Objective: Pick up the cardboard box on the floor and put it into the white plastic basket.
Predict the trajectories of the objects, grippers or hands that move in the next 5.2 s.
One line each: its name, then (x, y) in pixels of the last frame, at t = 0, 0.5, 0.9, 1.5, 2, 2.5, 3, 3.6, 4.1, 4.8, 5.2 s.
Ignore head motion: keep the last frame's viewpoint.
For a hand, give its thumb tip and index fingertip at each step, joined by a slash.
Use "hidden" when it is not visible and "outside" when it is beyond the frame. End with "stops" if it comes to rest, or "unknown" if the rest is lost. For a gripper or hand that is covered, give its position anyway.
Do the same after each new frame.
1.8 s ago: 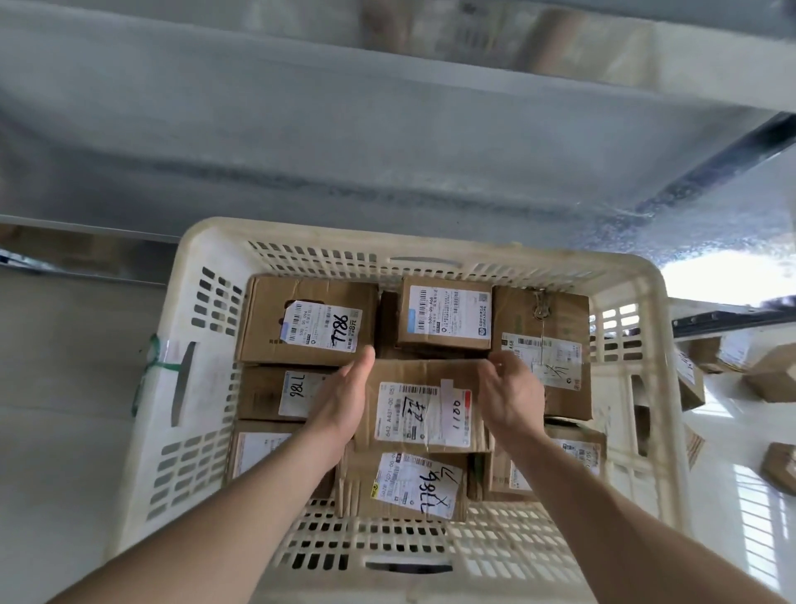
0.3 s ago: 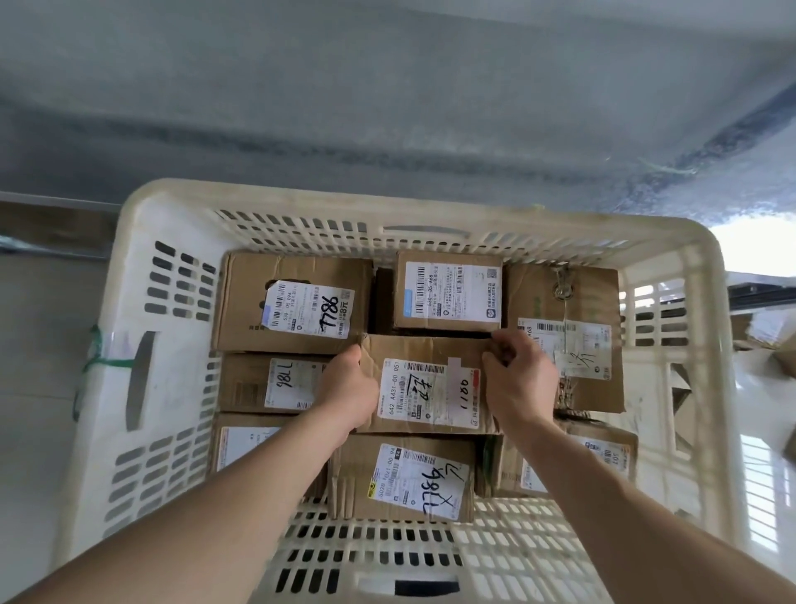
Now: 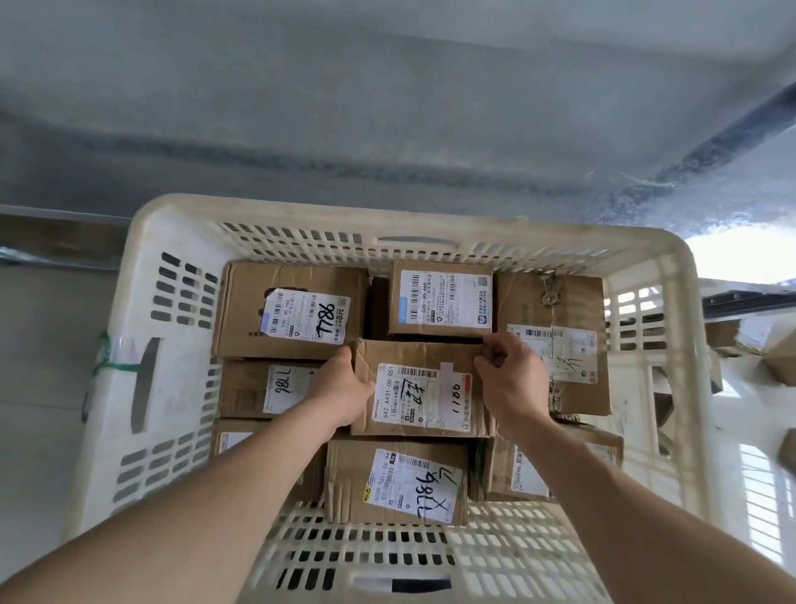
cardboard box with red-numbered label: (420, 390) (419, 400) (420, 397) (417, 407) (419, 407) (425, 401) (425, 401) (425, 401) hidden hidden hidden
left hand: (369, 380)/(363, 358) (352, 410)/(355, 385) (351, 416)/(358, 406) (355, 420)/(348, 404) (371, 416)/(338, 370) (440, 432)/(370, 358) unknown
right hand: (483, 357)/(484, 337) (485, 386)/(485, 389) (488, 375)/(482, 374) (489, 385)/(484, 383) (517, 380)/(521, 379) (614, 394)/(604, 385) unknown

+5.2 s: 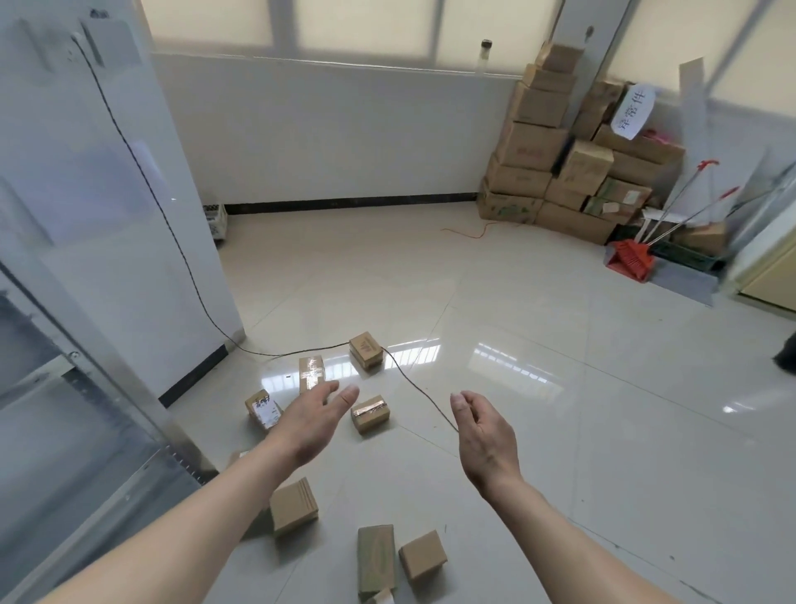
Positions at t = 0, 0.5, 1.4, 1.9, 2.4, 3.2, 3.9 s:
green-printed cardboard box: (377, 560) (377, 560) (377, 560) (374, 562) (367, 540) (364, 545) (330, 539)
left hand: (356, 380)/(342, 381) (331, 422)/(317, 432) (340, 549)/(338, 562) (348, 554)/(361, 562) (340, 547)/(351, 557) (327, 551)/(342, 551) (285, 562)/(303, 549)
right hand: (454, 389)/(452, 398) (415, 383)/(411, 391) (376, 505)/(379, 506) (371, 526)/(375, 533) (381, 510)/(384, 523) (374, 513)/(374, 527) (342, 497)/(341, 517)

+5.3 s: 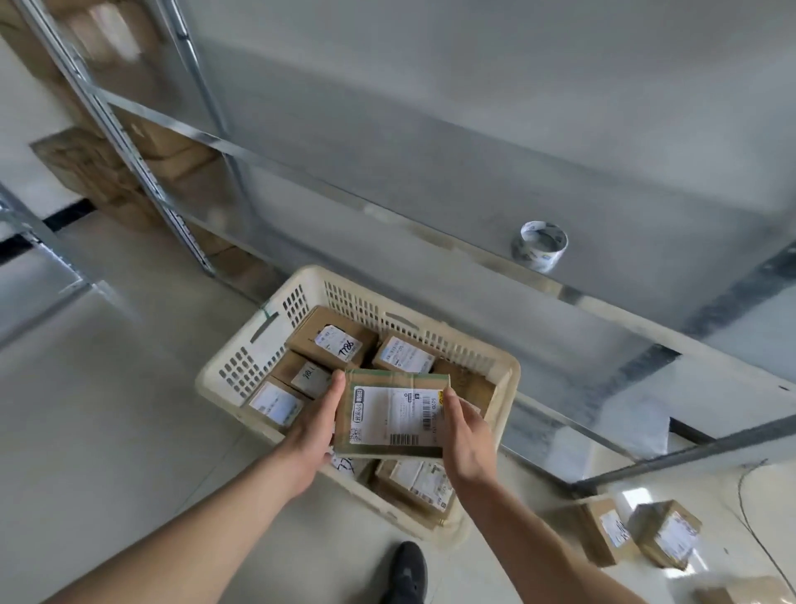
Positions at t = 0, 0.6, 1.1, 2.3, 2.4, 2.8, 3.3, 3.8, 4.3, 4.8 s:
green-printed cardboard box: (392, 413) (347, 329) (337, 315) (356, 330) stops
left hand: (343, 366)/(363, 383) (307, 288)/(327, 314) (313, 270)/(323, 294) (338, 283)/(341, 300) (334, 283)/(336, 300) (301, 250)/(307, 274) (278, 215)/(305, 246) (285, 221)/(335, 260) (428, 506)/(488, 428) outside
right hand: (450, 385)/(428, 399) (383, 298)/(371, 323) (358, 289)/(361, 313) (356, 328)/(373, 316) (359, 330)/(388, 323) (365, 305)/(394, 305) (363, 274)/(407, 279) (373, 345)/(427, 347) outside outside

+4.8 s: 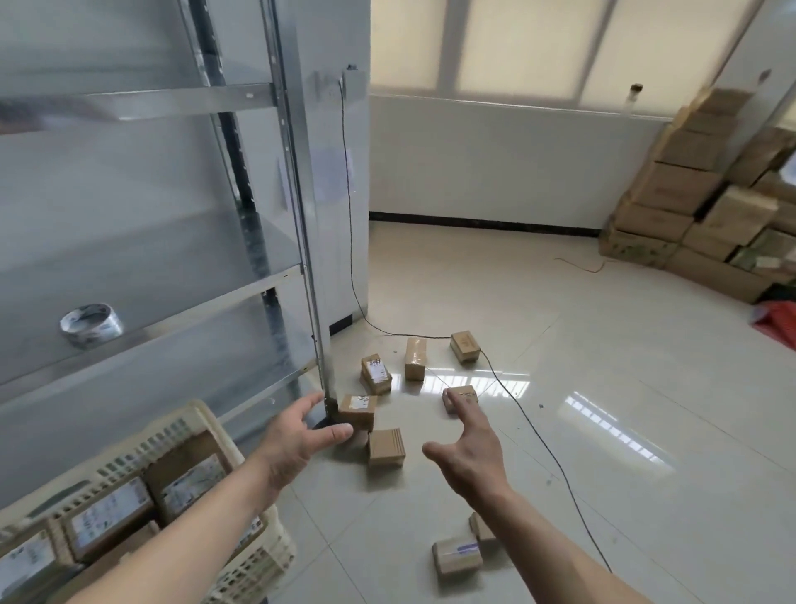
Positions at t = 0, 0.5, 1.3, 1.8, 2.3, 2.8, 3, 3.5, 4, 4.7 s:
small cardboard box with black handwriting: (481, 528) (481, 528) (481, 528) (481, 528) (481, 528) (487, 512) (481, 500) (476, 500) (475, 497) (443, 400)
left hand: (359, 423)/(330, 381) (392, 369)/(374, 348) (414, 361)/(394, 353) (472, 443)/(451, 437) (474, 497)/(461, 496) (476, 497)/(478, 502) (465, 475)/(460, 485) (460, 474)/(467, 486) (459, 470)/(467, 486) (415, 382)/(434, 391)
right hand: (425, 452)/(444, 389) (466, 408)/(480, 366) (474, 389)/(491, 365) (528, 457)/(536, 435) (503, 510)/(510, 492) (502, 507)/(502, 503) (495, 488)/(496, 496) (493, 482)/(484, 491) (491, 480)/(481, 491) (465, 377)/(453, 394)

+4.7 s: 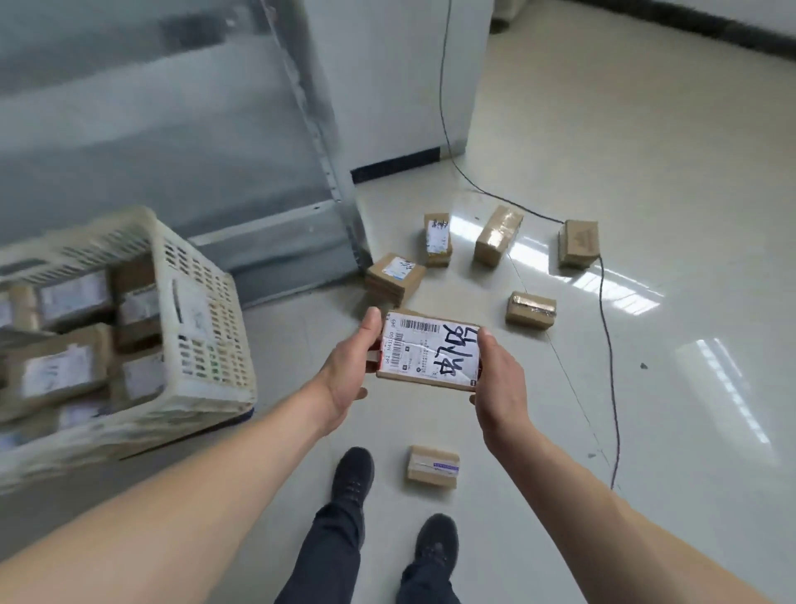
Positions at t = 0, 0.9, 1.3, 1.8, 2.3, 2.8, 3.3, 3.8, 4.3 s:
small cardboard box with black handwriting: (429, 351) outside outside outside outside outside outside outside hidden
left hand: (372, 310)/(411, 336) outside outside outside outside outside outside outside outside
right hand: (484, 332)/(453, 349) outside outside outside outside outside outside outside outside

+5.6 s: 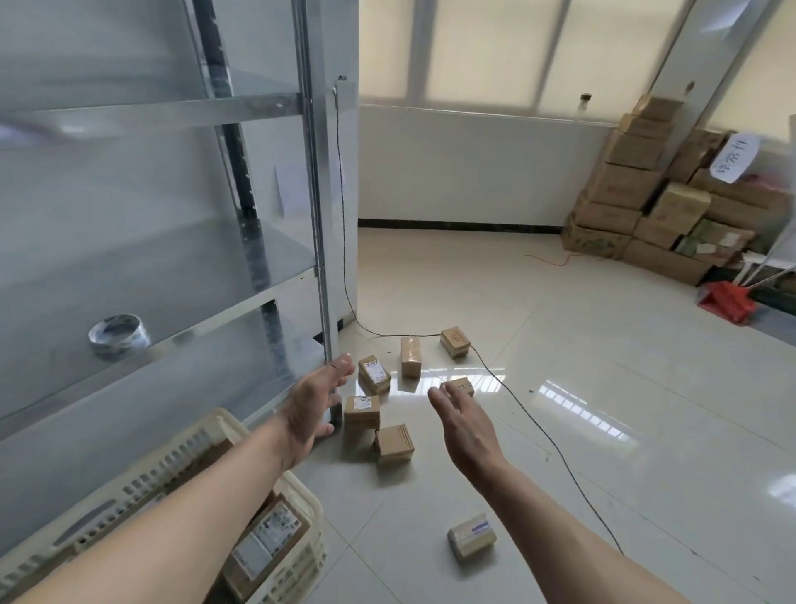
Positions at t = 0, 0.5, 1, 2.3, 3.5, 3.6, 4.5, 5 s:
left hand: (351, 357)/(362, 365) (465, 308)/(461, 322) (488, 277)/(480, 296) (479, 223)/(471, 240) (411, 312)/(408, 321) (409, 330)/(411, 332) (405, 355)/(410, 361) (407, 343)/(415, 345)
right hand: (426, 384)/(437, 383) (521, 333)/(515, 343) (541, 305)/(540, 308) (519, 237)/(516, 243) (427, 303)/(428, 306) (424, 315)/(424, 317) (425, 343)/(427, 352) (428, 332)/(429, 341)

